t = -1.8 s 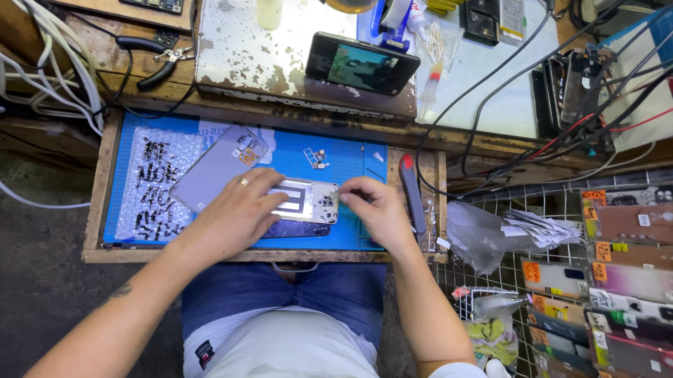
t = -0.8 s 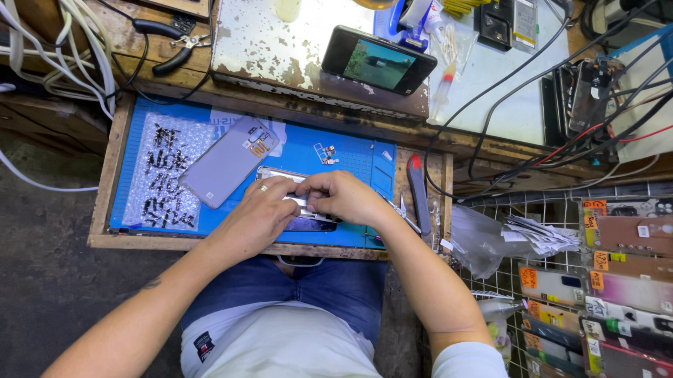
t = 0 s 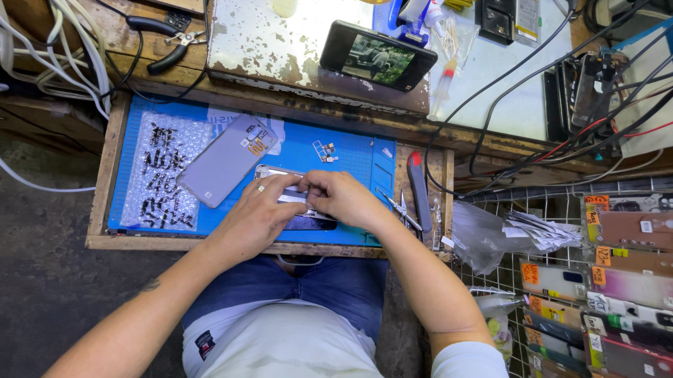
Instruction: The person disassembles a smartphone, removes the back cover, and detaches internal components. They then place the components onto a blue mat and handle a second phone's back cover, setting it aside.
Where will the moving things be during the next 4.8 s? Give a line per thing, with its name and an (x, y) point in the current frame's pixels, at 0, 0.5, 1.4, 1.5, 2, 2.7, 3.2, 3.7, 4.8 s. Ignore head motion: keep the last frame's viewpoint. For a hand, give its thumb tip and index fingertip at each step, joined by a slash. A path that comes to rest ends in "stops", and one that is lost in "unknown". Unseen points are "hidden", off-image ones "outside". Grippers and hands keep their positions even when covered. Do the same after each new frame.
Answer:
small green-handled tool: hidden hidden hidden hidden hidden (344, 221) (317, 215) (325, 190) hidden
left hand: (291, 222)/(304, 210) (288, 224)/(303, 215) (292, 220)/(303, 205) (292, 220)/(301, 206) (293, 222)/(296, 214) (292, 213)/(293, 206) (286, 213)/(286, 204) (285, 213)/(287, 207) (285, 214)/(285, 210)
right hand: (309, 203)/(304, 191) (309, 204)/(305, 193) (310, 201)/(305, 192) (310, 201)/(305, 193) (311, 202)/(307, 192) (328, 219)/(330, 212) (301, 227)/(303, 219) (312, 208)/(314, 201) (303, 216)/(302, 209)

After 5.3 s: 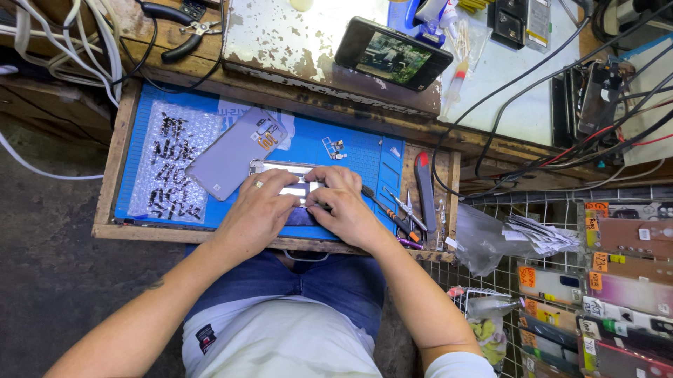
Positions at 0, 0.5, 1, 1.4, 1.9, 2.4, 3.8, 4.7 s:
right hand: (310, 212)/(310, 207) (315, 213)/(309, 207) (327, 192)/(326, 187) (315, 194)/(314, 184) (311, 195)/(307, 186) stops

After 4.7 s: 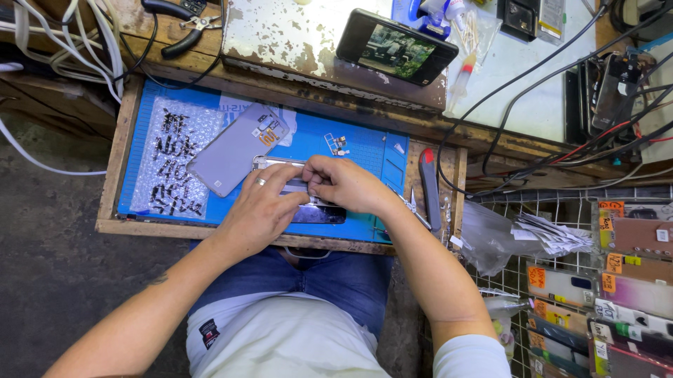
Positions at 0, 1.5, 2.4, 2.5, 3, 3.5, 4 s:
small green-handled tool: hidden hidden hidden hidden (350, 184) (360, 187) (367, 192)
left hand: (297, 211)/(304, 199) (295, 210)/(303, 204) (293, 208)/(301, 189) (293, 206)/(299, 195) (304, 193)/(307, 186) (296, 212)/(299, 205) (292, 216)/(290, 181)
right hand: (314, 191)/(308, 180) (320, 179)/(312, 167) (323, 179)/(315, 169) (326, 174)/(320, 164) (335, 189)/(329, 171) (350, 193)/(346, 175) (358, 196)/(360, 178)

